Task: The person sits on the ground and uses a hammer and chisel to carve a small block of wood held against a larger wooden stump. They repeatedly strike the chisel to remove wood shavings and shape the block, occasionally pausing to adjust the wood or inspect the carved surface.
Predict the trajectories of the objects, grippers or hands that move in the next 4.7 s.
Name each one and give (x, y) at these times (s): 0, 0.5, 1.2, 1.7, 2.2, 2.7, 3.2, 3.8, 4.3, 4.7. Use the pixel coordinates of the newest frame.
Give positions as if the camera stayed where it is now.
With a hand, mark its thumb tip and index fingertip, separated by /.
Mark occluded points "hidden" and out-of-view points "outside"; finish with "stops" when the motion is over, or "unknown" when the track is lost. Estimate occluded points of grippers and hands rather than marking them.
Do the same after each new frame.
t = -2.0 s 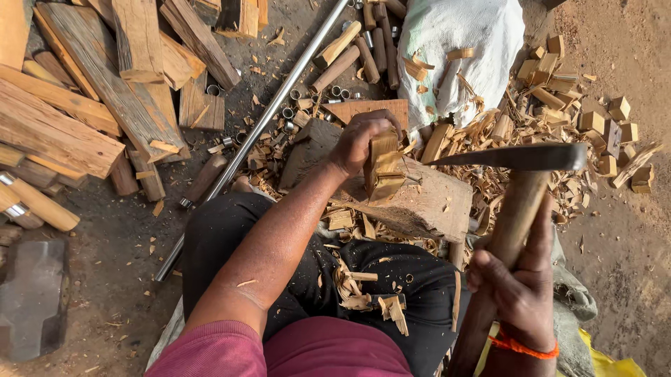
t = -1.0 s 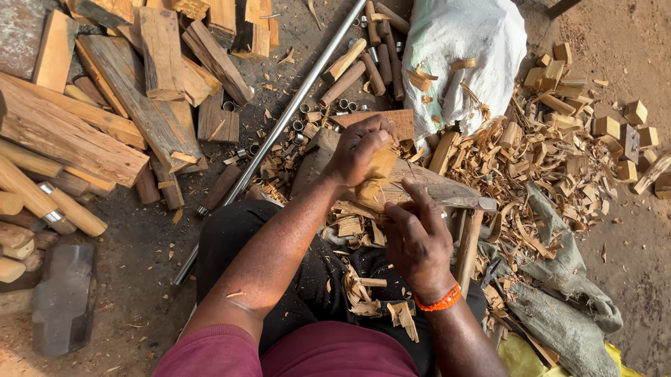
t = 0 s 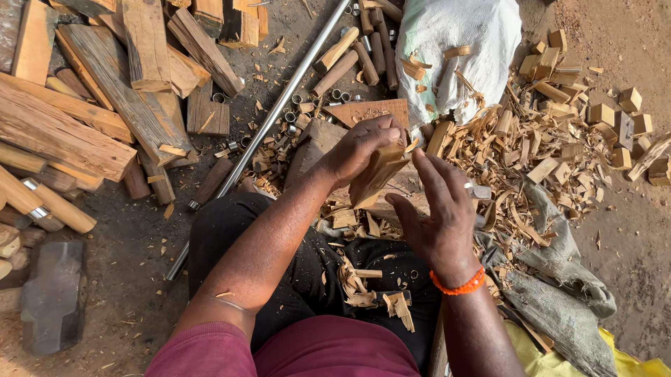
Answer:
small wooden block with nails: (380, 173) (376, 175) (345, 171) (347, 142) (351, 141) (351, 139) (362, 151) (367, 165) (371, 161) (368, 159)
adze with wooden handle: (474, 215) (474, 215) (474, 215) (474, 215) (469, 244) (456, 228) (456, 234) (629, 262) (624, 264) (464, 240)
left hand: (392, 132)/(396, 143) (385, 127)/(384, 144) (330, 108)/(351, 137) (340, 82)/(346, 90) (357, 87)/(352, 102) (345, 89)/(363, 97) (365, 110)/(383, 116) (379, 132)/(385, 141) (377, 127)/(385, 136) (370, 119)/(378, 129)
right hand: (390, 198)/(418, 155) (393, 201)/(401, 203) (372, 271)/(375, 265) (424, 268)/(433, 255) (440, 256)/(474, 222) (416, 268)/(446, 216) (415, 264)/(446, 212) (515, 310)/(596, 257) (505, 299)/(587, 245) (423, 261)/(459, 195)

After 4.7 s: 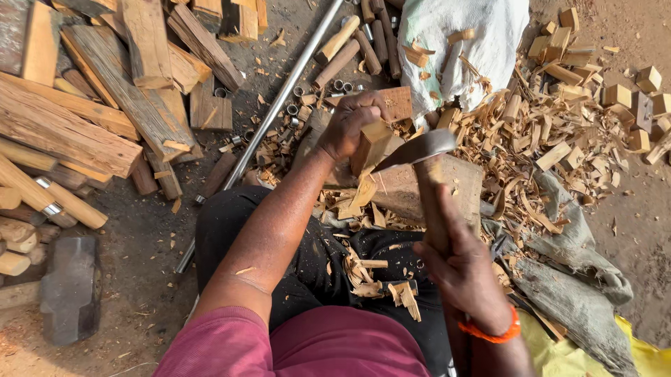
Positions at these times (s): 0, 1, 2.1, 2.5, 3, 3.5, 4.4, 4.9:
small wooden block with nails: (370, 148) (375, 143) (380, 146) (379, 145) (376, 139) (375, 136) (384, 150) (381, 144)
adze with wooden handle: (436, 209) (473, 190) (556, 209) (627, 343) (602, 180) (578, 186) (663, 254) (490, 177)
left hand: (370, 108)/(380, 118) (384, 103)/(394, 113) (393, 108)/(400, 120) (396, 108)/(401, 122) (386, 96)/(395, 109) (383, 90)/(393, 103) (397, 112)/(399, 126) (390, 103)/(401, 114)
right hand: (426, 249)/(462, 180) (429, 234)/(443, 191) (469, 228)/(538, 157) (589, 289)/outside (502, 240)/(591, 191) (505, 244)/(565, 196) (557, 253)/(634, 202) (468, 237)/(521, 171)

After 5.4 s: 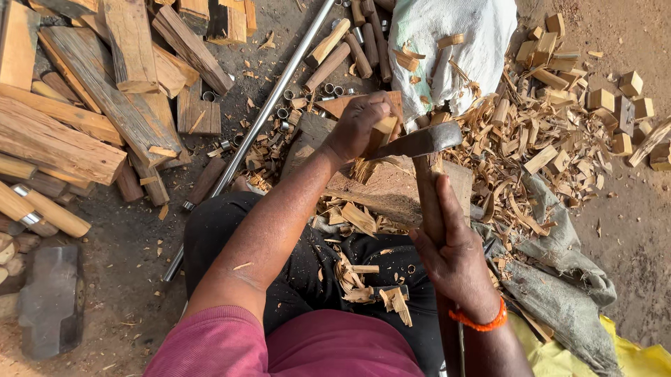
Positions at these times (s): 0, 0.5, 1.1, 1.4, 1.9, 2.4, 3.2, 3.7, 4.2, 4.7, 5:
small wooden block with nails: (375, 145) (374, 150) (380, 146) (374, 131) (367, 144) (352, 135) (361, 141) (380, 136) (364, 145) stops
adze with wooden handle: (431, 201) (465, 189) (426, 208) (423, 201) (534, 208) (412, 221) (417, 224) (417, 224) (418, 223) (423, 212) (516, 225)
left hand: (384, 108)/(392, 121) (385, 106)/(397, 118) (393, 108)/(402, 122) (384, 81)/(396, 97) (369, 99)/(381, 110) (345, 85)/(361, 93) (374, 87)/(383, 106) (408, 137)/(399, 99) (392, 103)/(387, 106) (379, 105)/(387, 118) (379, 105)/(389, 116)
right hand: (423, 235)/(455, 176) (453, 245)/(499, 183) (410, 239)/(437, 184) (407, 230)/(438, 181) (476, 260)/(544, 199) (394, 244)/(423, 190) (401, 250)/(430, 203) (400, 251)/(430, 203) (399, 250)/(431, 201) (413, 249)/(434, 195) (461, 246)/(530, 188)

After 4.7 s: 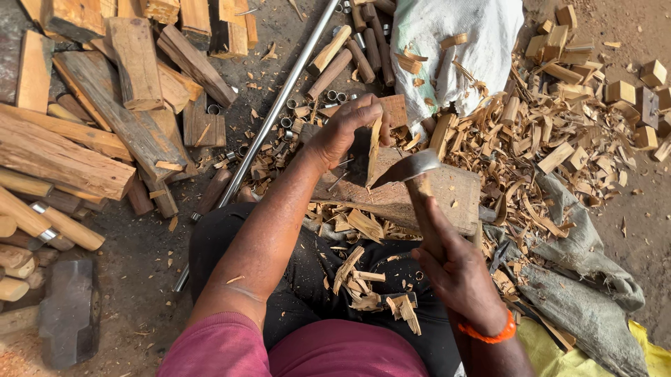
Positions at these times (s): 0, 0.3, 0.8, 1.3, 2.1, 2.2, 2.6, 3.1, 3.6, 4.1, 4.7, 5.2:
small wooden block with nails: (365, 152) (367, 150) (370, 152) (373, 151) (374, 150) (372, 153) (369, 158) (373, 150) (370, 137) (374, 145) stops
adze with wooden handle: (428, 218) (521, 231) (639, 240) (659, 248) (446, 186) (483, 192) (430, 190) (638, 255) (405, 207) (591, 328) (431, 204) (433, 200)
right hand: (419, 256)/(438, 201) (465, 254)/(535, 193) (519, 261)/(628, 198) (525, 266)/(626, 202) (429, 227)/(464, 149) (461, 241)/(514, 170) (430, 230)/(469, 166) (531, 272)/(617, 213) (399, 241)/(412, 190) (554, 281)/(666, 222) (420, 244)/(442, 183) (427, 234)/(453, 171)

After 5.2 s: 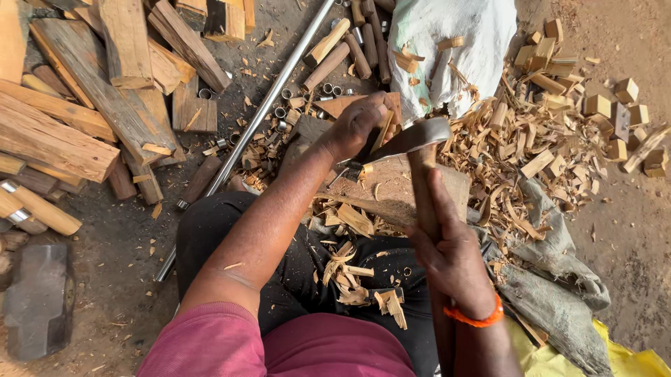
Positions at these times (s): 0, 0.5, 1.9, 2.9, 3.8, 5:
small wooden block with nails: (374, 139) (367, 142) (362, 147) (378, 153) (376, 157) (298, 163)
adze with wooden handle: (427, 197) (400, 210) (412, 229) (461, 219) (432, 237) (425, 267)
left hand: (382, 109)/(391, 121) (380, 103)/(391, 111) (376, 93)/(377, 109) (393, 111)/(395, 123) (385, 114)/(392, 142) (373, 174)/(354, 147)
right hand: (419, 230)/(448, 169) (409, 234)/(421, 177) (396, 253)/(424, 206) (432, 248)/(486, 187) (414, 250)/(446, 209) (420, 281)/(422, 230)

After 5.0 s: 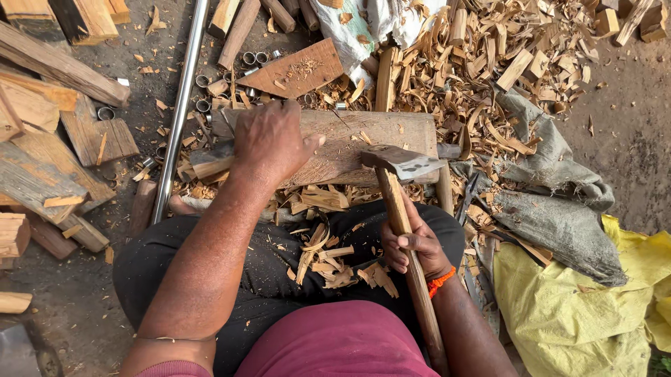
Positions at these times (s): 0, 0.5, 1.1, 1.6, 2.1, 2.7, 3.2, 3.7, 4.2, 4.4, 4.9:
small wooden block with nails: (225, 160) (242, 152) stops
adze with wooden handle: (403, 225) (393, 236) (379, 226) (383, 236) (379, 238) (379, 242) (382, 204) (424, 134) (454, 122) (456, 120) (449, 116)
flat metal file: hidden hidden (473, 321) (473, 321) (473, 321) (473, 321) (473, 321) (457, 319) (455, 340) (477, 367) (501, 211)
left hand: (320, 141)/(291, 117) (407, 143)/(396, 135) (438, 299)/(448, 272) (403, 173)/(400, 168) (396, 221)/(399, 212) (391, 235)/(400, 224) (428, 162)/(418, 144) (463, 121)/(449, 114) (484, 135)/(473, 115) (480, 138)/(470, 118) (477, 129)/(473, 109)
right hand: (398, 243)/(392, 185) (387, 245)/(379, 185) (375, 233)/(370, 183) (374, 237)/(367, 179) (370, 237)/(361, 182) (470, 262)/(480, 245) (460, 303)/(460, 293) (431, 330)/(438, 322) (434, 374)/(443, 369) outside (427, 252)/(456, 228)

